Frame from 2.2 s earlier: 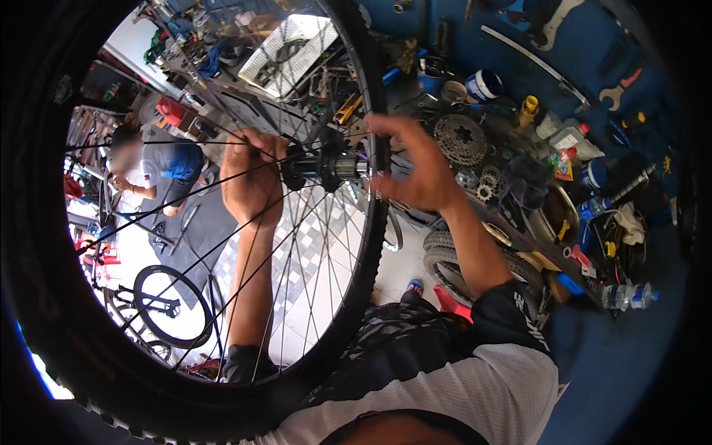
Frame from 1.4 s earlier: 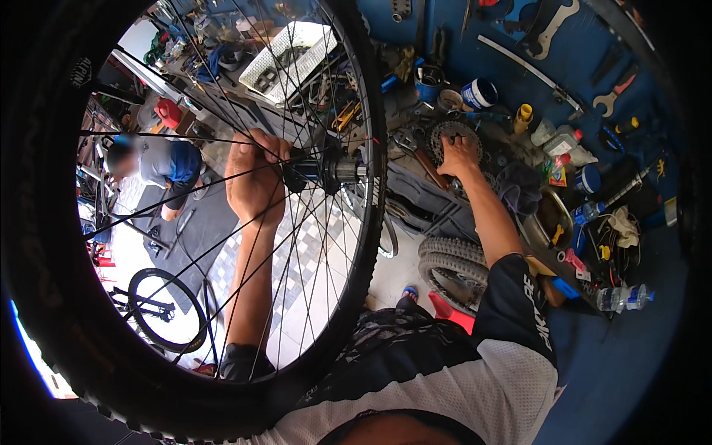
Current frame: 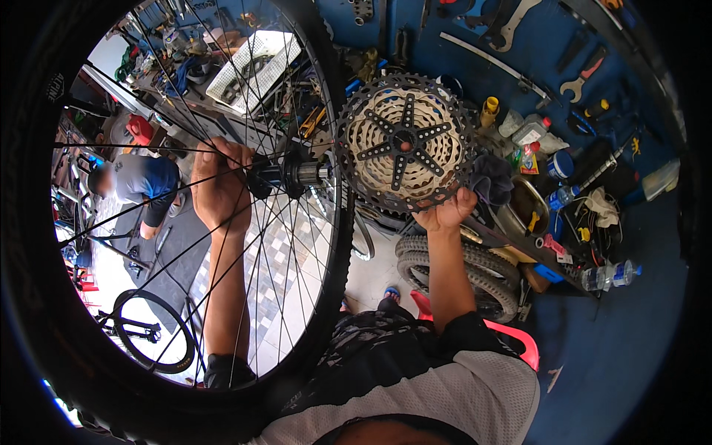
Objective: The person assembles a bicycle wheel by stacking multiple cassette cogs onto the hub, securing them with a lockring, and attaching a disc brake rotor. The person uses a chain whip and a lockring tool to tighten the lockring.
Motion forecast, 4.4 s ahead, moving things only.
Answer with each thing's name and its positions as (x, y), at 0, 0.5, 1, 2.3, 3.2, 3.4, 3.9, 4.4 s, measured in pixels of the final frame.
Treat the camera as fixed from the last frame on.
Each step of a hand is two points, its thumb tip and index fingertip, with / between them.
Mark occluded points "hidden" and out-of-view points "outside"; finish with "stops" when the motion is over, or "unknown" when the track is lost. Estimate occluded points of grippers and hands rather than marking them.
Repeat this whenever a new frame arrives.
bicycle wheel with black knobby tire: (269, 175) (268, 177) (260, 182) (250, 184) (227, 206) (225, 208) (223, 219) (221, 225)
large cassette cog cluster: (405, 142) (388, 148) (346, 163) (293, 179) (254, 196) (251, 189) (241, 176) (236, 182)
left hand: (205, 153)/(220, 156) (203, 152)/(220, 157) (208, 149)/(228, 153) (189, 168)/(210, 158) (171, 226)/(189, 207) (152, 233)/(176, 230) (156, 247)/(171, 269) (158, 250)/(172, 272)
right hand: (464, 193)/(436, 150) (452, 140)/(413, 126) (377, 115)/(350, 132) (303, 210)/(313, 142) (278, 183)/(288, 151) (272, 178)/(282, 154) (255, 175)/(263, 146) (250, 176)/(257, 152)

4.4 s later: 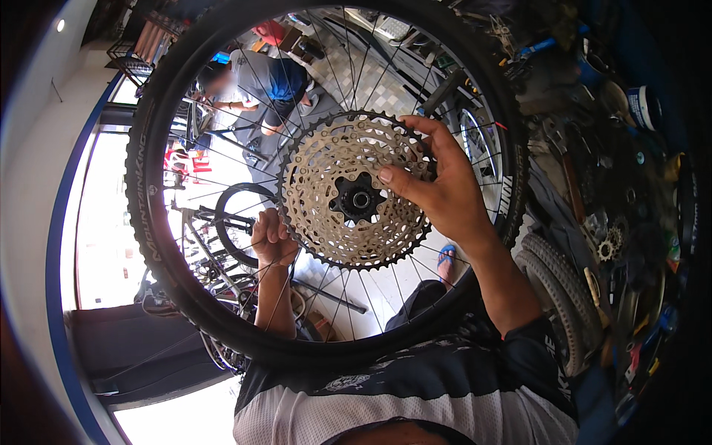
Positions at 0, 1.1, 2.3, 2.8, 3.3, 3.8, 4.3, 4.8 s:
bicycle wheel with black knobby tire: (339, 189) (338, 189) (339, 179) (342, 177) (343, 187) (327, 194) stops
large cassette cog cluster: (356, 191) (354, 189) (347, 180) (338, 173) (339, 182) (359, 176) stops
silver sprocket with cutouts: hidden hidden hidden hidden hidden (609, 203) (647, 211) (541, 174)
left hand: (252, 213)/(267, 238) (253, 213)/(266, 239) (260, 207)/(266, 227) (252, 201)/(257, 226) (253, 214)/(258, 236) (280, 182)/(289, 215) (283, 180)/(294, 214) (283, 180)/(295, 215)
right hand: (384, 173)/(402, 125) (386, 172)/(398, 124) (408, 270)/(454, 167) (621, 226)/(626, 217) (627, 235)/(630, 224) (615, 215)/(628, 198) (649, 213)/(656, 209) (567, 164)/(540, 149)

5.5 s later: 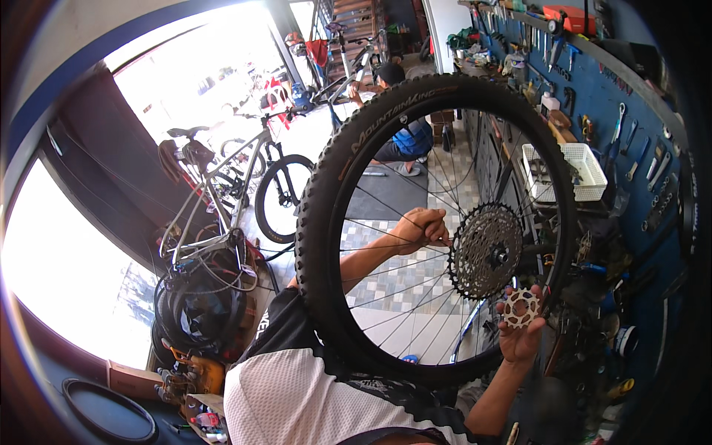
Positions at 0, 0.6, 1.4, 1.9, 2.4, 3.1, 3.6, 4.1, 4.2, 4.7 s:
silver sprocket with cutouts: (520, 308) (518, 286) (511, 272) (505, 271) (519, 263) (499, 255) stops
right hand: (544, 321)/(536, 283) (543, 294)/(524, 259) (536, 276)/(512, 252) (528, 283)/(518, 244) (524, 272)/(536, 249) (501, 266)/(515, 243) (500, 266)/(515, 250) (498, 267)/(514, 251) stops

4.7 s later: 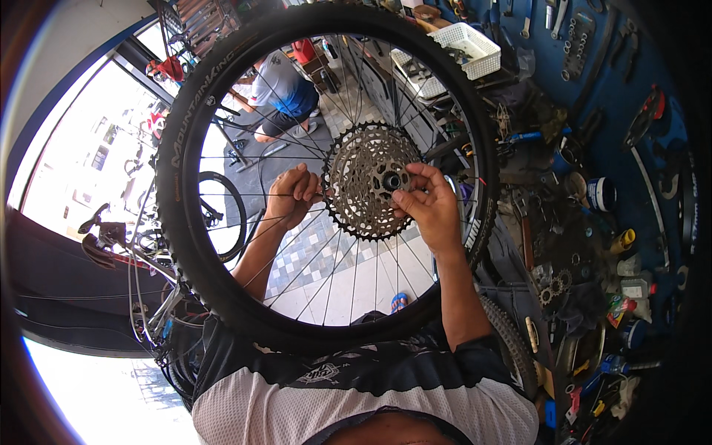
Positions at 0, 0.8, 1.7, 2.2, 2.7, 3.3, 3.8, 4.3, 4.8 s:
large cassette cog cluster: (373, 180) (374, 179) (374, 180) (373, 181) (371, 181) (354, 179) (352, 174) (352, 174) (370, 178)
silver sprocket with cutouts: (390, 180) (392, 181) (393, 181) (391, 181) (389, 182) (359, 177) (354, 171) (355, 171) (381, 179)
thin spacer ring: hidden hidden hidden hidden hidden hidden hidden (573, 288) (561, 237)
left hand: (300, 162)/(293, 194) (300, 161)/(293, 194) (300, 162)/(294, 195) (300, 163)/(293, 195) (299, 164)/(292, 195) (282, 165)/(277, 180) (281, 156)/(273, 179) (281, 157)/(274, 178) (293, 159)/(286, 184)
right hand: (397, 194)/(407, 169) (396, 197)/(408, 171) (382, 199)/(398, 162) (376, 194)/(391, 161) (376, 201)/(396, 161) (451, 217)/(474, 191) (573, 290)/(579, 283) (571, 286)/(572, 295) (561, 247)/(565, 244)

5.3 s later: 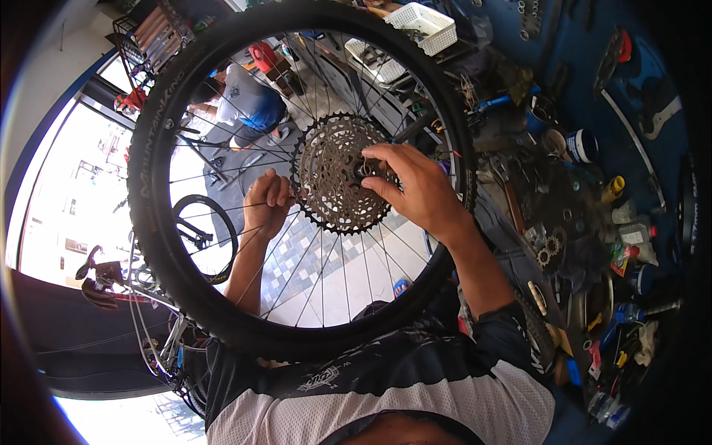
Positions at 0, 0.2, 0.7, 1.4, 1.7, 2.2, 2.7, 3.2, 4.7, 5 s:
large cassette cog cluster: (344, 174) (343, 174) (343, 173) (326, 174) (326, 170) (329, 170) (332, 171) (334, 172) (347, 176) (345, 173)
silver sprocket with cutouts: (358, 171) (358, 172) (359, 170) (329, 170) (329, 168) (333, 166) (337, 167) (341, 169) (360, 174) hidden
small silver sprocket: (557, 236) (557, 236) (557, 236) (557, 236) (557, 236) (557, 236) (557, 237) (555, 200) (390, 165) (365, 169)
left hand: (269, 168)/(266, 201) (267, 168)/(265, 202) (268, 167)/(266, 201) (252, 169)/(250, 190) (253, 164)/(249, 188) (254, 166)/(251, 185) (255, 165)/(253, 185) (258, 167)/(255, 188) (269, 169)/(265, 201) (267, 168)/(266, 202)
right hand: (368, 186)/(369, 154) (359, 188)/(362, 159) (353, 188)/(360, 157) (436, 187)/(461, 152) (555, 223)/(567, 221) (553, 238)/(572, 240) (555, 237)/(570, 236) (548, 215)/(565, 185) (410, 167)/(412, 155) (377, 175)/(383, 165)

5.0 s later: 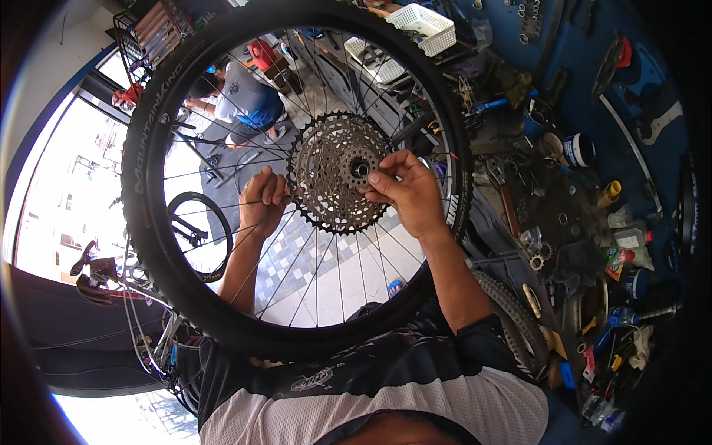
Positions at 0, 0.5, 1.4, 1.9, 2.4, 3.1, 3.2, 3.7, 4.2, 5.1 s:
large cassette cog cluster: (342, 172) (342, 172) (342, 172) (341, 172) (343, 173) (340, 172) (340, 172) (339, 173) (337, 172) (319, 169)
small silver sprocket: (362, 169) (357, 170) (357, 170) (359, 171) (360, 170) (358, 169) (358, 169) (357, 170) (357, 170) (335, 168)
left hand: (264, 166)/(262, 199) (267, 164)/(261, 197) (265, 165)/(262, 200) (267, 162)/(263, 196) (265, 164)/(262, 199) (265, 166)/(262, 199) (265, 165)/(262, 199) (263, 163)/(263, 197) (259, 166)/(257, 187) (247, 164)/(243, 185)
right hand: (374, 175)/(380, 165) (373, 180)/(375, 159) (378, 173)/(378, 170) (375, 175)/(379, 175) (357, 196)/(369, 151) (347, 201)/(366, 146) (347, 202)/(366, 146) (344, 206)/(365, 149) (354, 192)/(368, 153) (567, 238)/(570, 242)

